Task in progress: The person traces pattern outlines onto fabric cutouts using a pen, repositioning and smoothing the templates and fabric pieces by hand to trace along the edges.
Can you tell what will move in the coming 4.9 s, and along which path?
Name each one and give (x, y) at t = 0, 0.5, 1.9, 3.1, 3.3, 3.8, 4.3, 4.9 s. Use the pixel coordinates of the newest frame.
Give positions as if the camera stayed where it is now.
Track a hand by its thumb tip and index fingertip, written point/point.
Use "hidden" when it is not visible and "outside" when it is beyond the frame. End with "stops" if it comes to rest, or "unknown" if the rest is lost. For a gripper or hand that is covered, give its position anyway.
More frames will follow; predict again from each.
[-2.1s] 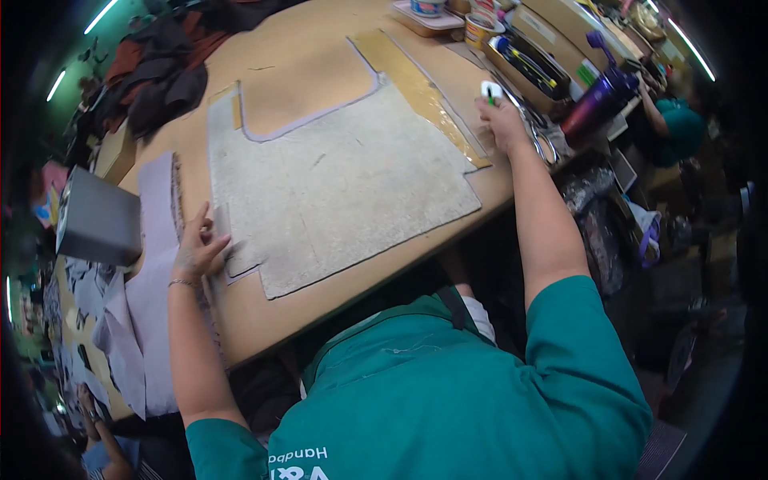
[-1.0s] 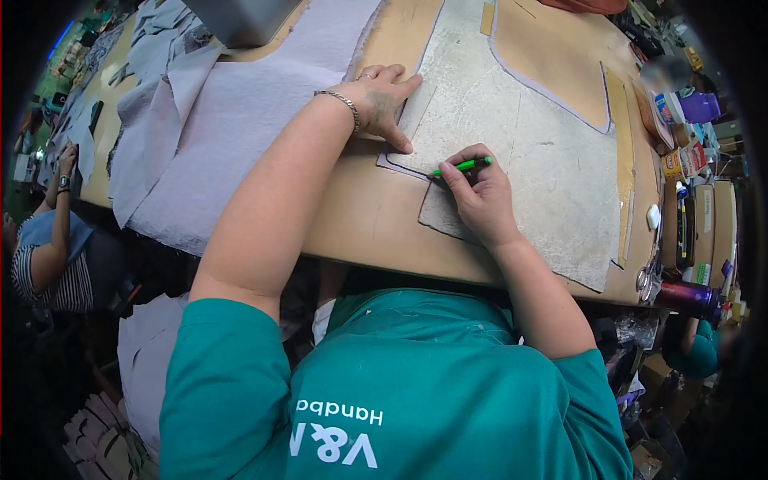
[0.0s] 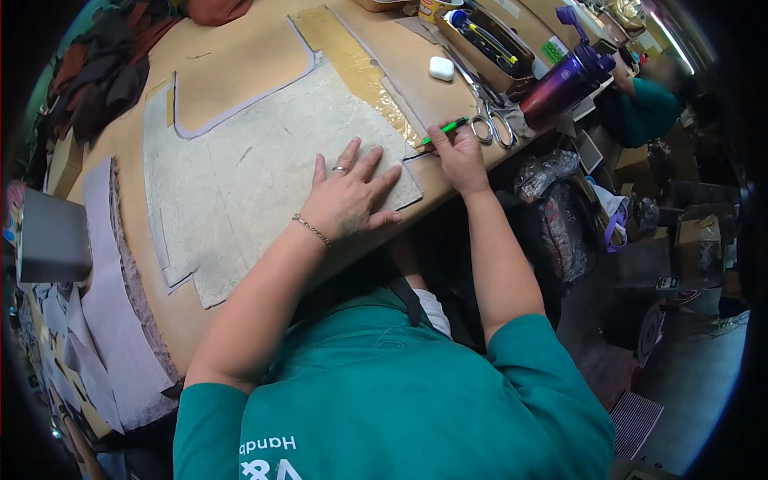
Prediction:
green pen: (442, 131) (433, 137) (420, 139) (362, 63) (408, 73) (410, 76) (124, 245) (134, 183)
left hand: (395, 221)/(392, 169) (397, 208)/(394, 159) (395, 210)/(391, 159) (203, 199)/(186, 174) (205, 198)/(189, 172) (205, 197)/(189, 172) (191, 177)/(173, 159) (196, 175)/(173, 162)
right hand: (430, 127)/(434, 131) (421, 137)/(426, 138) (411, 139)/(415, 138) (349, 67)/(359, 64) (390, 80)/(402, 80) (394, 87)/(401, 84) (123, 257)/(129, 249) (134, 193)/(135, 183)

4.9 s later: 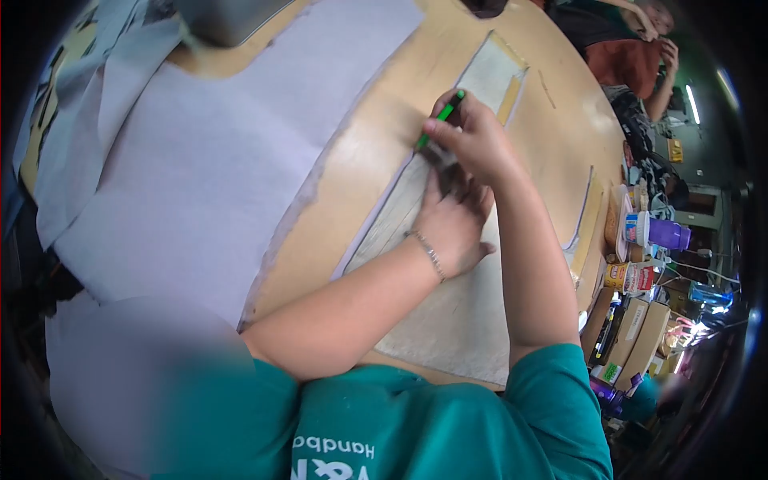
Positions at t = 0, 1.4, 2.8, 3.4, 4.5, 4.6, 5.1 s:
green pen: (440, 119) (425, 143) (522, 36) (519, 37) (545, 206) (538, 175) (542, 74)
left hand: (489, 239)/(486, 183) (481, 245)/(477, 184) (518, 82)/(518, 69) stops
right hand: (427, 124)/(438, 118) (410, 148)/(420, 141) (519, 28)/(518, 31) (519, 36)/(522, 41) (532, 205)/(538, 203) (529, 175)/(531, 173) (536, 78)/(542, 73)

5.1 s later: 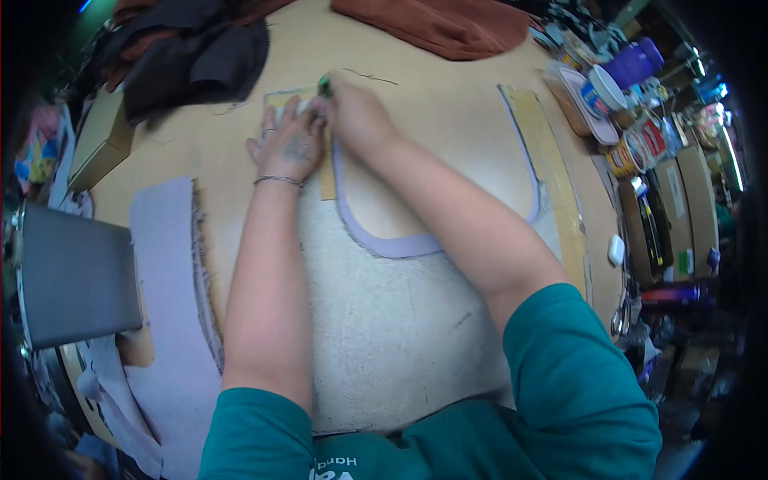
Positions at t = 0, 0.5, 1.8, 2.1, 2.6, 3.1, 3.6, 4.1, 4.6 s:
green pen: (324, 88) (484, 228) (511, 70) (398, 87) (345, 196) (543, 217) (444, 162) (356, 113) (343, 70)
left hand: (316, 125)/(311, 106) (313, 119)/(304, 96) (528, 361)/(537, 304) (523, 362)/(534, 304) (519, 364)/(525, 309) (527, 365)/(536, 307) (274, 138)/(244, 136) (262, 128)/(259, 138) (289, 149)/(255, 138)
right hand: (320, 102)/(325, 85) (471, 242)/(475, 232) (504, 69)/(504, 68) (387, 81)/(391, 84) (334, 208)/(337, 198) (534, 221)/(536, 217) (442, 177)/(428, 161) (361, 124)/(353, 107) (333, 89)/(346, 77)

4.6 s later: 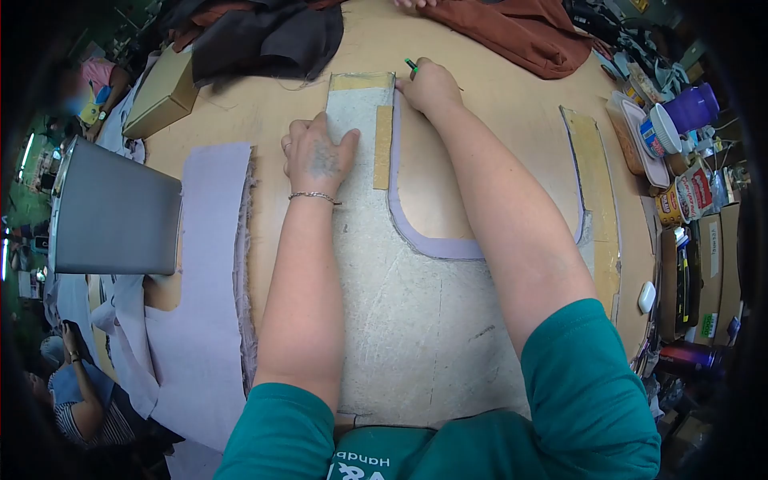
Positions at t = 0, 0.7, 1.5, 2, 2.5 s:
green pen: (413, 67) (428, 60) (425, 255) (600, 194) (611, 111)
left hand: (351, 135)/(319, 118) (374, 140)/(327, 115) (374, 134)/(361, 110) (375, 129)/(365, 110) (460, 141)/(458, 111)
right hand: (401, 85)/(415, 74) (420, 53)/(411, 62) (414, 263)/(419, 258) (595, 191)/(592, 197) (613, 102)/(601, 106)

